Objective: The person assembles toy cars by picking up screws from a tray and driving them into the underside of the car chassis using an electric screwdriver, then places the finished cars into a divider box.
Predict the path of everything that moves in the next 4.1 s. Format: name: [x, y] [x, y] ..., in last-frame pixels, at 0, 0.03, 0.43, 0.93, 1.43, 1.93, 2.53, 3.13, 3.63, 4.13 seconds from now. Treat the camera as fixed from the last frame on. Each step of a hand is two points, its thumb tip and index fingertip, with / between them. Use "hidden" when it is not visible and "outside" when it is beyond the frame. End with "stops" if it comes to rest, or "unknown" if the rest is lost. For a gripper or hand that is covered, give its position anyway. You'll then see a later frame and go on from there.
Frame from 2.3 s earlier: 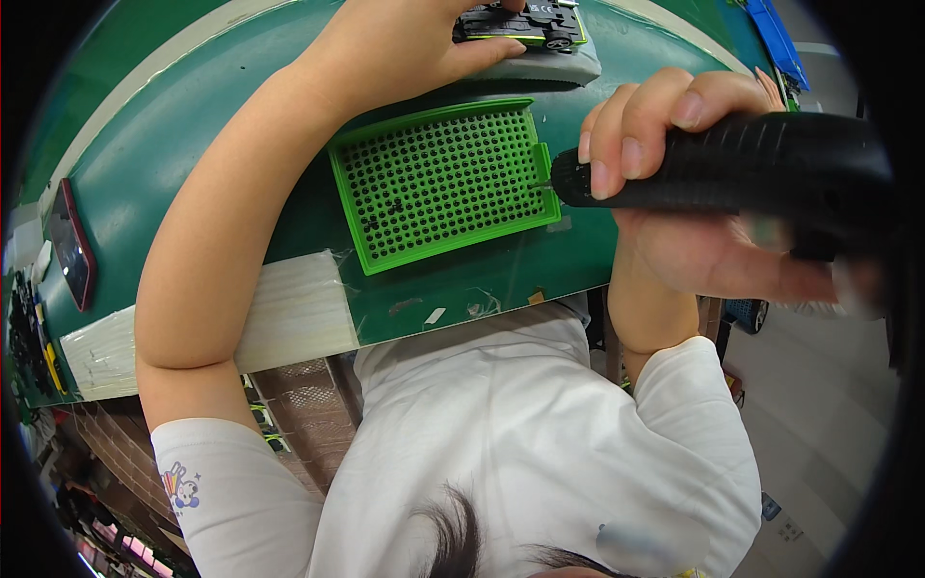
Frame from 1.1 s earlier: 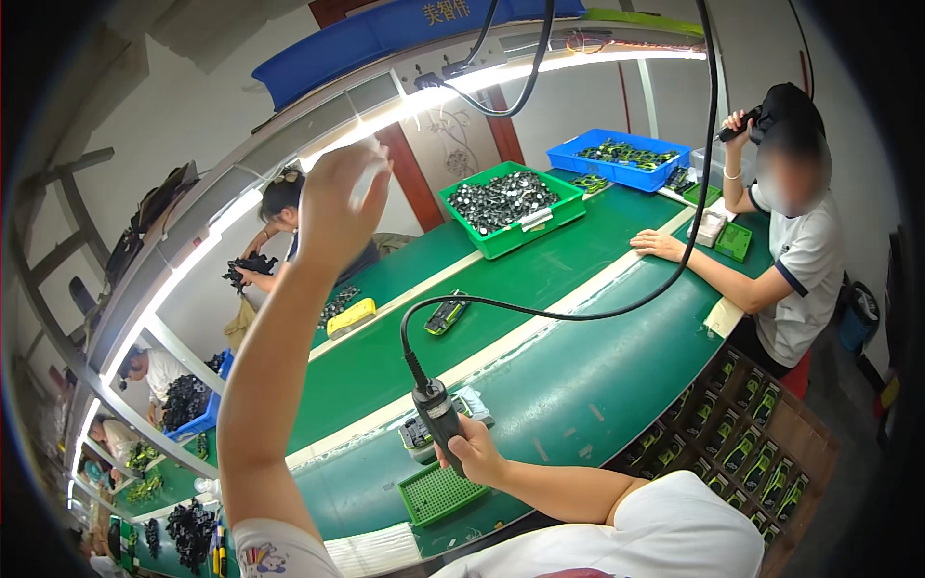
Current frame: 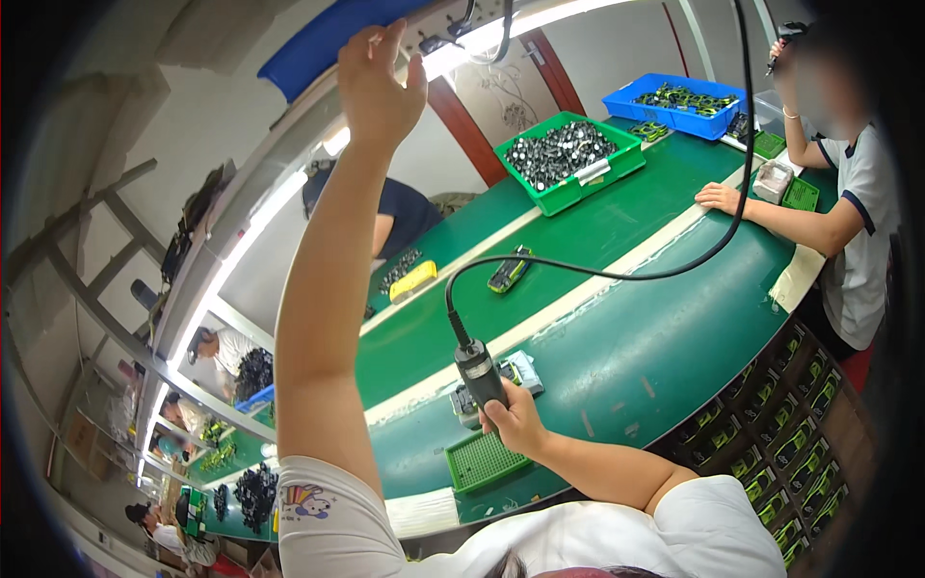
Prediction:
black electric screwdriver: [484, 384] [485, 382] [495, 397] [506, 378] [511, 403] [498, 407] [498, 382] [484, 320] [479, 326] [495, 324]
left hand: [414, 62]/[408, 36] [411, 67]/[407, 37] [386, 172]/[382, 154] [443, 349]/[441, 341] [455, 368]/[453, 366] [458, 371]/[455, 369] [460, 372]/[457, 365] [495, 407]/[492, 387] stops
right hand: [485, 402]/[476, 400] [487, 403]/[478, 399] [499, 416]/[485, 408] [511, 414]/[493, 400] [553, 442]/[488, 412] [531, 448]/[481, 411] [535, 393]/[471, 373] [527, 316]/[467, 322] [474, 318]/[480, 329] [545, 311]/[482, 336]

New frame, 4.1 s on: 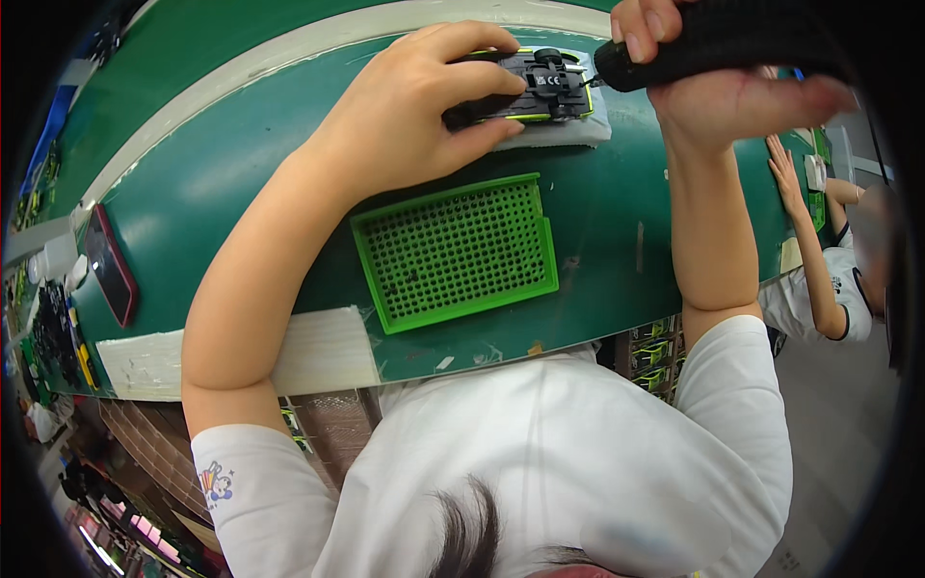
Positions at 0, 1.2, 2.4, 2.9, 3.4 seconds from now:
black electric screwdriver: [723, 36] [718, 314] outside outside outside
green and black toy car: [517, 88] [514, 97] [493, 91] [479, 92] [467, 95]
left hand: [496, 124]/[514, 88] [507, 123]/[519, 80] [449, 140]/[427, 60] [450, 142]/[426, 55] [441, 141]/[420, 66]
right hand: [846, 186]/[696, 28] [769, 460]/[655, 270] unknown

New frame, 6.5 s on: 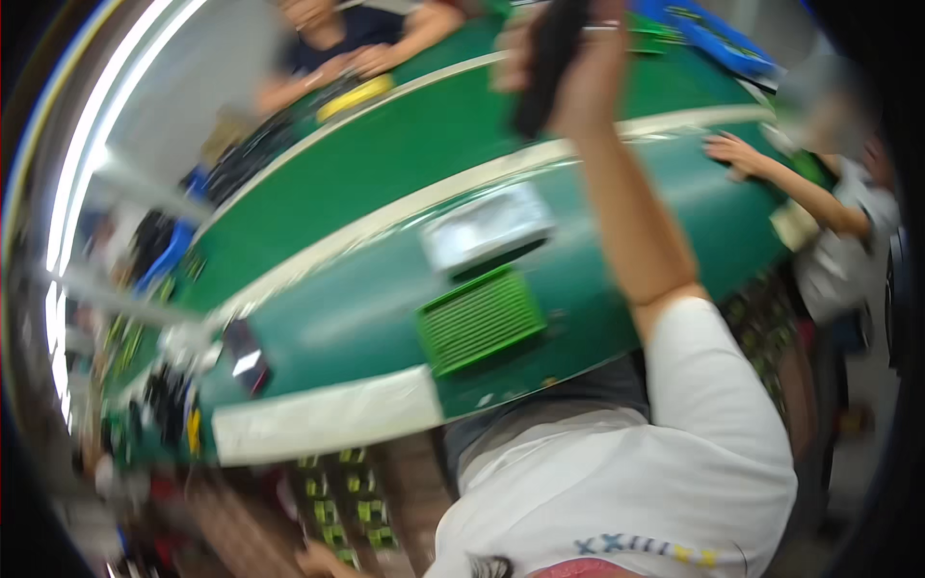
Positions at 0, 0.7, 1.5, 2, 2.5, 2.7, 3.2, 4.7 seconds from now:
black electric screwdriver: [551, 61] [613, 38] [643, 28] outside [581, 21] [547, 1] [516, 15] [497, 62]
left hand: [300, 532]/[297, 543] [269, 343]/[227, 364] [386, 239]/[360, 226] [372, 242]/[351, 232] [382, 244]/[360, 235] [364, 251]/[345, 242] [359, 242]/[343, 232] [383, 251]/[364, 237]
right hand: [648, 10]/[537, 25] outside/[575, 5] [707, 4]/outside outside outside/[539, 12] outside/[513, 17] outside/[492, 16] [511, 20]/[476, 82]

